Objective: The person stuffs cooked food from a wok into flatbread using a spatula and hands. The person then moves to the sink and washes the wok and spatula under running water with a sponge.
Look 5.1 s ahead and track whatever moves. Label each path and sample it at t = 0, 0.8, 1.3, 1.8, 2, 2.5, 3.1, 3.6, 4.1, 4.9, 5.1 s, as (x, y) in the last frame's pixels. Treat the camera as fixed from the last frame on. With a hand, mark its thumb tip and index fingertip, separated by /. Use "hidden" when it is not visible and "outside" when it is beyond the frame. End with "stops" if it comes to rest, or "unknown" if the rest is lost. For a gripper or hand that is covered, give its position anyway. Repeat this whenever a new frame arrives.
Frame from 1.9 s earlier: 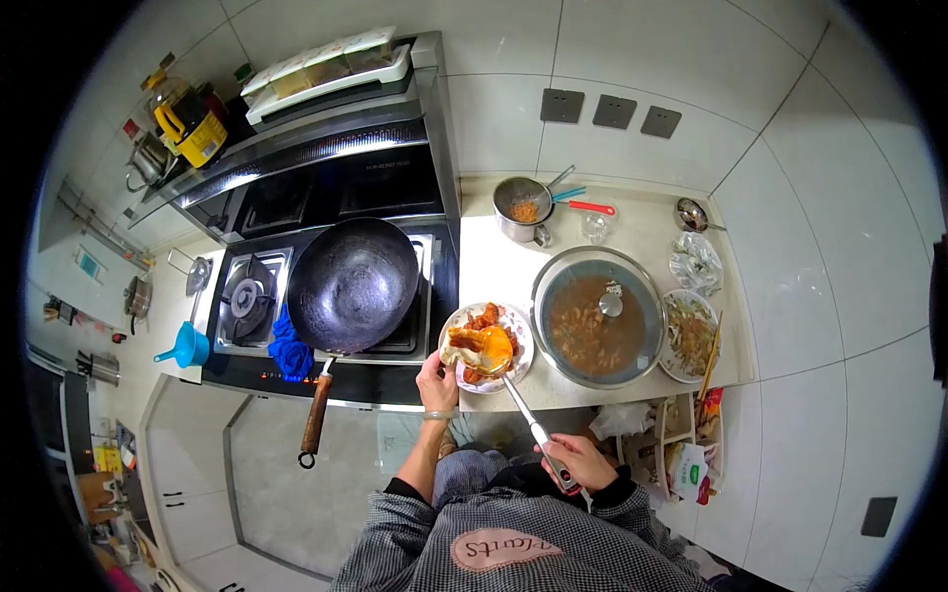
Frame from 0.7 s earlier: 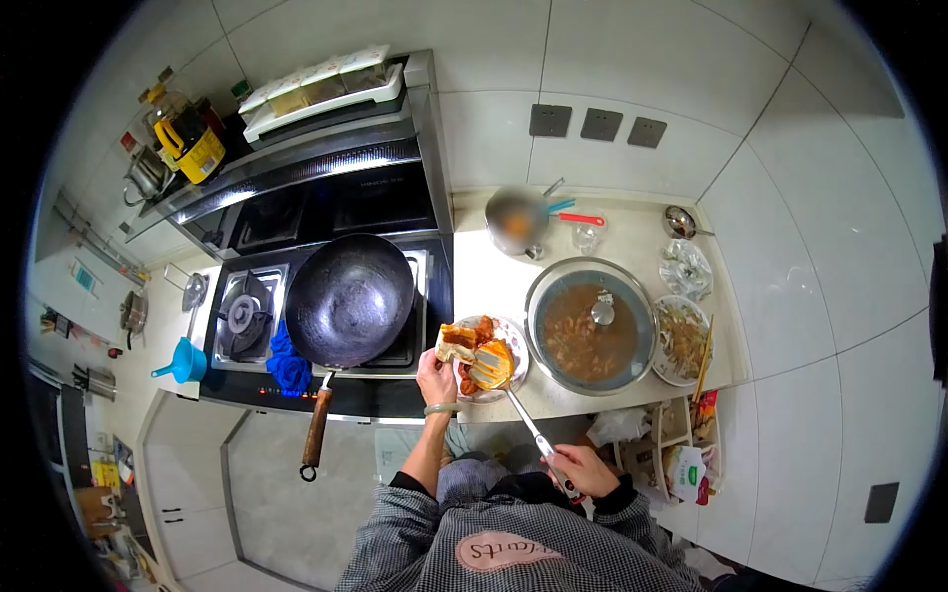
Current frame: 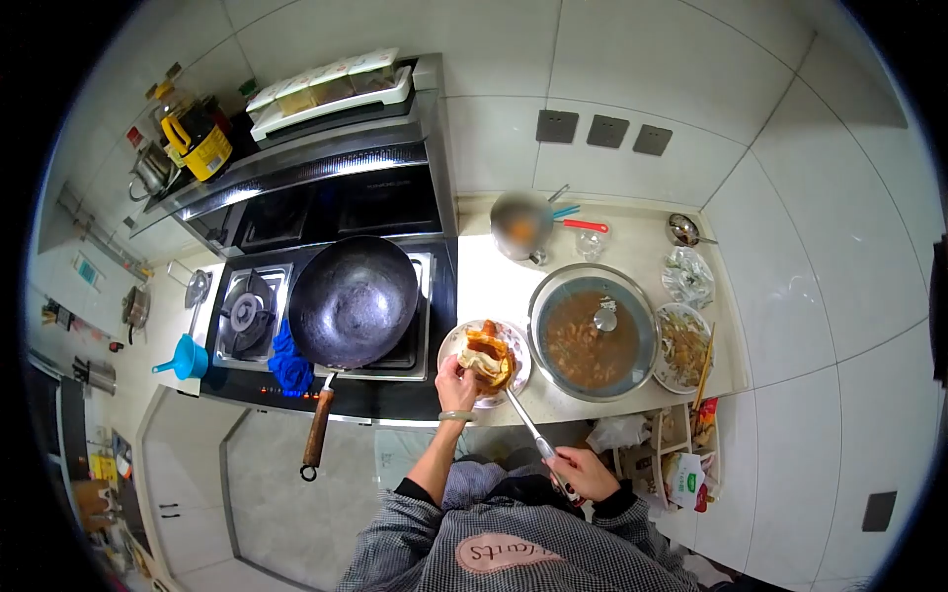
piece of flatbread: (480, 355) (437, 351) (467, 359) (457, 349) (446, 355) (466, 366) (466, 368) (466, 368) (466, 368) hidden hidden
metal spatula with red handle: (524, 416) (538, 399) (537, 406) (539, 405) (547, 401) (546, 393) (433, 358) (348, 349) (133, 489) stops
black wok with wooden handle: (354, 303) (354, 303) (354, 303) (354, 303) (354, 303) (354, 303) (354, 303) (354, 303) (331, 310) (136, 346) (114, 406)
left hand: (465, 364)/(464, 359) (431, 366)/(429, 363) (457, 373)/(453, 369) (448, 359)/(444, 354) (440, 365)/(439, 355) (455, 394)/(457, 371) (394, 444)/(389, 424) (281, 518)/(267, 512) (222, 547)/(212, 543) (160, 541)/(155, 539) (171, 566)/(166, 566)
right hand: (552, 460)/(555, 474) (574, 459)/(578, 448) (584, 463)/(586, 442) (590, 463)/(591, 443) (596, 463)/(599, 444) (590, 460)/(596, 440) (480, 413)/(479, 385) (381, 391)/(377, 365) (303, 417)/(319, 426) (157, 427)/(160, 425) (136, 460)/(138, 463)

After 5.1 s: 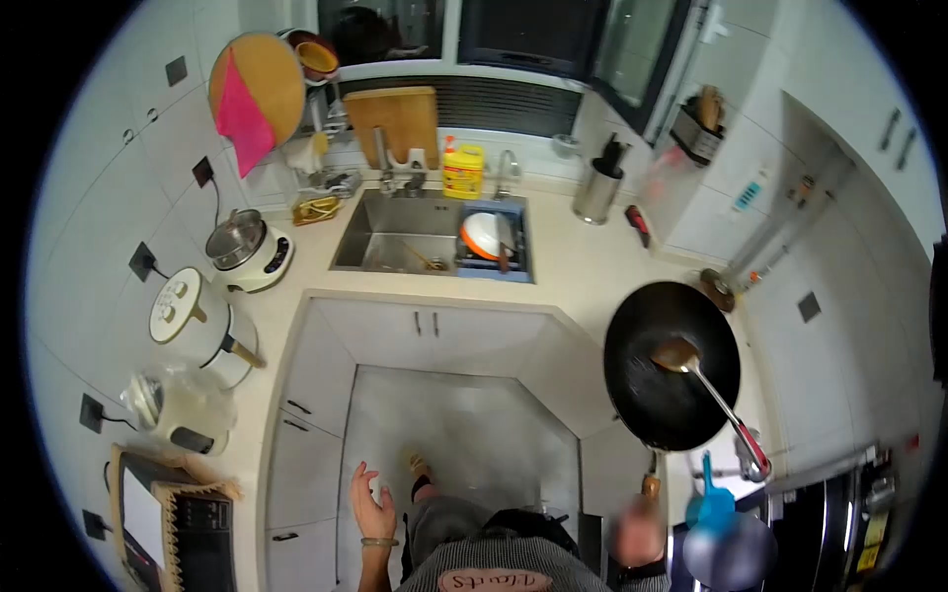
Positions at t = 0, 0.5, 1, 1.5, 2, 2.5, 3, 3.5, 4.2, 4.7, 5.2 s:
metal spatula with red handle: (714, 395) (714, 395) (714, 395) (714, 395) (714, 395) (714, 395) (714, 395) (416, 224) (405, 235) (389, 228) (398, 225)
black wok with wooden handle: (671, 366) (432, 239) (408, 233) (400, 229) stops
left hand: (384, 490)/(376, 475) (291, 293)/(287, 277) (344, 206)/(345, 191) (386, 208)/(385, 208) (383, 231)/(393, 212) (379, 239)/(389, 219) (392, 223)/(394, 227) (380, 242)/(385, 243) (367, 244)/(370, 240) (376, 244)/(377, 243) (381, 256)/(376, 270)
right hand: (637, 517)/(632, 519) (443, 330)/(447, 334) (400, 283)/(403, 292) (377, 267)/(378, 280) (395, 270)/(398, 275) (388, 271)/(393, 275) (430, 215)/(434, 206) (435, 221)/(438, 220) (411, 246)/(409, 254) (400, 241)/(387, 237) (399, 239)/(392, 248)

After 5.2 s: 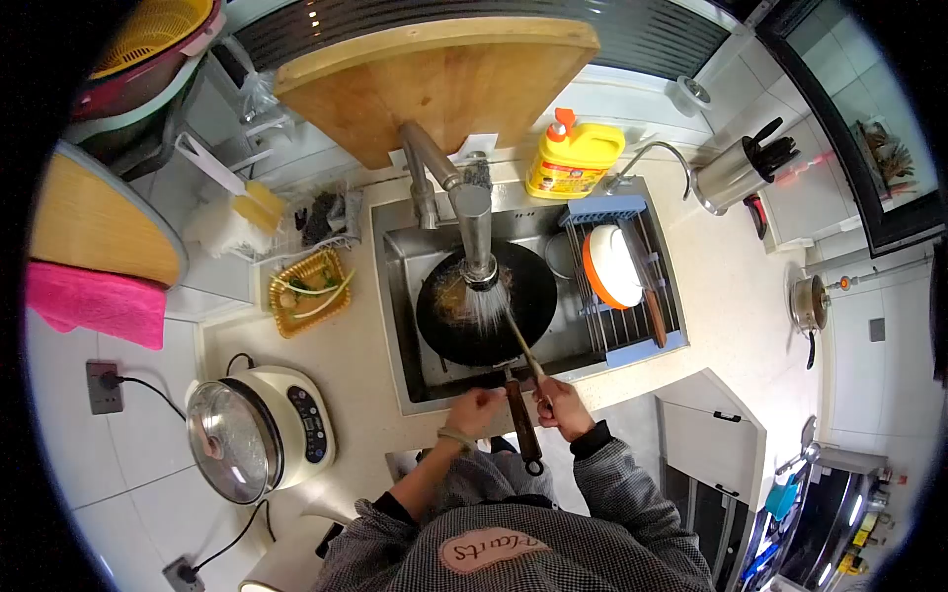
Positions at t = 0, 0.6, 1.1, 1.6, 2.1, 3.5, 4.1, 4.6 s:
metal spatula with red handle: (517, 333) (547, 318) (529, 329) (505, 371) (505, 297) (545, 363) (542, 381) (512, 351)
black wok with wooden handle: (486, 303) (473, 308) (452, 317) (469, 312) (475, 308) (471, 304) (437, 313) (470, 314)
left hand: (505, 394)/(493, 401) (482, 433)/(478, 438) (450, 443)/(437, 433) (460, 437)/(447, 432) (460, 430)/(453, 437) (457, 422)/(451, 429) (445, 457)/(429, 451) (463, 426)/(449, 438)
right hand: (541, 377)/(532, 391) (563, 340)/(563, 331) (557, 365)/(555, 352) (553, 385)/(550, 395) (521, 318)/(521, 329) (580, 398)/(575, 375) (576, 429)/(575, 405) (543, 403)/(554, 396)

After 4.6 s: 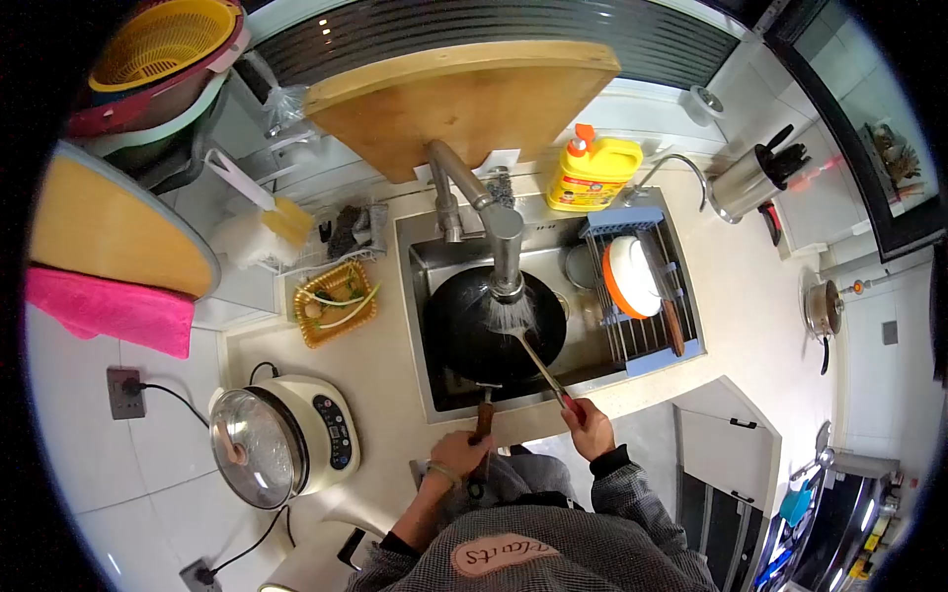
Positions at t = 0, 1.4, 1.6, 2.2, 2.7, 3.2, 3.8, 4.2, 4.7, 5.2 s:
metal spatula with red handle: (536, 361) (569, 356) (563, 358) (530, 363) (528, 360) (538, 343) (536, 339) (534, 339) (522, 352) (533, 344)
black wok with wooden handle: (495, 326) (512, 315) stops
left hand: (487, 434)/(473, 446) (468, 380)/(463, 369) (457, 389)/(453, 373) (497, 324)/(497, 311) (499, 329)/(494, 313) (524, 300)/(529, 295) (533, 335)/(537, 333) (520, 305)/(522, 300) (508, 315)/(507, 305) (508, 314)/(510, 303)
right hand: (566, 412)/(576, 404) (575, 413)/(591, 402) (568, 416)/(583, 401) (554, 409)/(561, 397) (558, 405)/(565, 393) (558, 382)/(566, 373) (552, 366)/(559, 363) (552, 373)/(555, 376) (550, 374)/(540, 388) (563, 374)/(558, 382)

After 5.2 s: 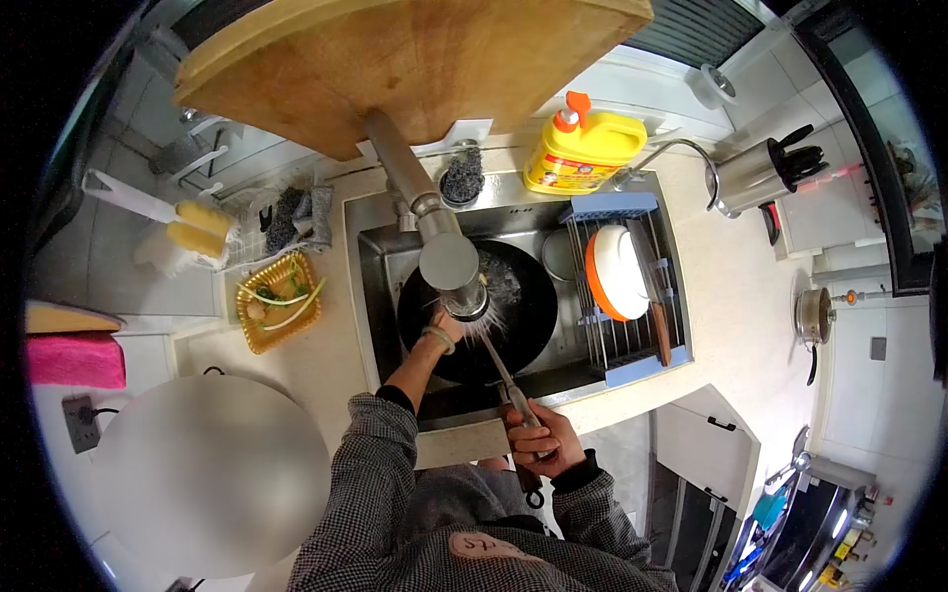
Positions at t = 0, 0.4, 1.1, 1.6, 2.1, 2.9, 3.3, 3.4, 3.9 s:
metal spatula with red handle: (499, 364) (506, 363) (514, 362) (532, 347) (524, 343) (528, 346) (517, 352) (513, 352) (505, 306)
yellow-green sponge: hidden hidden (476, 295) (491, 294) (479, 277) (483, 278) (478, 270) (478, 275) (529, 332)
left hand: (474, 308)/(476, 296) (490, 306)/(493, 293) (474, 308)/(466, 304) (482, 315)/(486, 289) (463, 290)/(465, 279) (463, 288)/(465, 270) (489, 279)/(486, 256) (492, 290)/(493, 269) (516, 343)/(532, 334)
right hand: (535, 399)/(528, 414) (541, 404)/(533, 425) (539, 405)/(527, 426) (557, 385)/(545, 403) (548, 381)/(536, 404) (552, 383)/(542, 404) (541, 385)/(533, 408) (536, 380)/(532, 401) (528, 350)/(520, 373)

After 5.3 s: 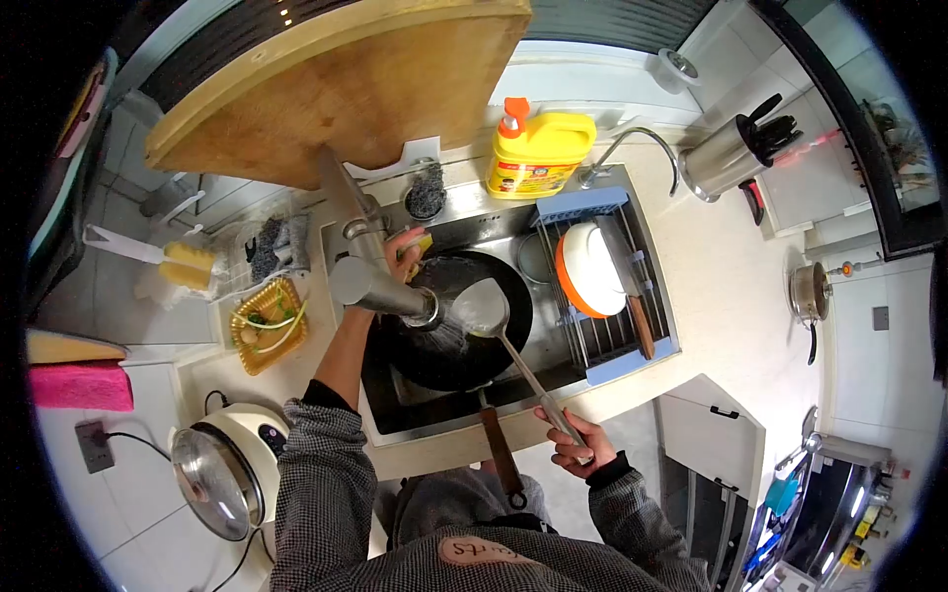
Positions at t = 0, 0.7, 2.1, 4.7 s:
metal spatula with red handle: (523, 367) (547, 355) (537, 358) (625, 302)
yellow-green sponge: (419, 247) hidden (448, 303) hidden
left hand: (421, 249)/(420, 231) (449, 288)/(447, 298) (465, 299)/(463, 297) (412, 334)/(411, 325)
right hand: (571, 410)/(540, 412) (599, 409)/(567, 410) (589, 410)/(558, 412) (516, 439)/(498, 443)

